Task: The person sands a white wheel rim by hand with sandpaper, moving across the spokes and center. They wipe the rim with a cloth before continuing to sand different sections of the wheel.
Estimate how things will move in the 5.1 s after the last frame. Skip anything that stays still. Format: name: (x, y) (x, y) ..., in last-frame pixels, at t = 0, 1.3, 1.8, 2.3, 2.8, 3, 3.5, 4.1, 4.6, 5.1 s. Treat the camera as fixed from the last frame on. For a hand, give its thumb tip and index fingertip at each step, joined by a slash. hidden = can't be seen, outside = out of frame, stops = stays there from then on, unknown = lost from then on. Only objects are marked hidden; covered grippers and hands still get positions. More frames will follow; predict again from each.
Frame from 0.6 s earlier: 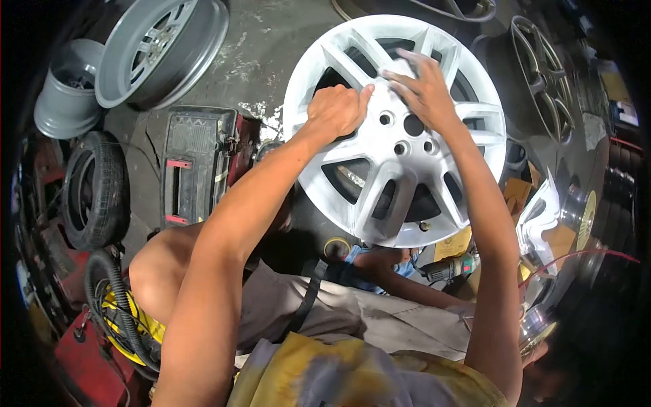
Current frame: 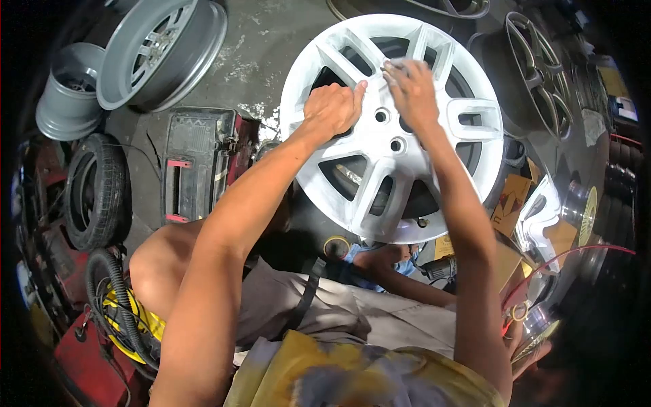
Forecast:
small piece of sandpaper: (395, 67) (372, 53) (392, 67) (389, 251) (378, 266) (373, 272) (362, 285) (404, 263) (366, 233) (373, 266)
left hand: (366, 86)/(341, 111) (361, 82)/(341, 108) (363, 82)/(343, 104) (361, 111)/(343, 109) (322, 141)/(296, 129) (326, 255)/(307, 235) (348, 287)/(348, 267) (374, 259)/(367, 234) (364, 243)/(339, 193) (368, 240)/(349, 193)
right hand: (392, 86)/(390, 71) (377, 65)/(368, 55) (389, 81)/(384, 67) (394, 249)/(397, 238) (372, 223)/(387, 220) (363, 226)/(375, 224) (363, 294)/(363, 282) (394, 264)/(397, 252) (365, 245)/(368, 231) (373, 272)/(374, 267)

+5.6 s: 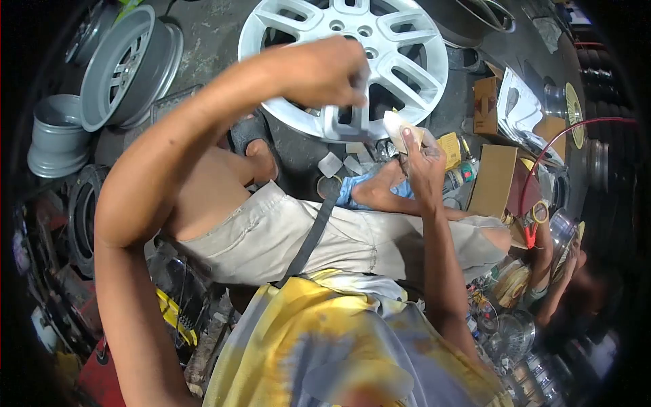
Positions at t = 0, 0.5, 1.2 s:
small piece of sandpaper: (402, 132) (417, 117) (446, 119)
left hand: (361, 99)/(351, 89) (412, 122)/(401, 117) (444, 103)/(434, 101)
right hand: (405, 132)/(402, 133) (419, 122)/(414, 121) (459, 122)/(435, 98)

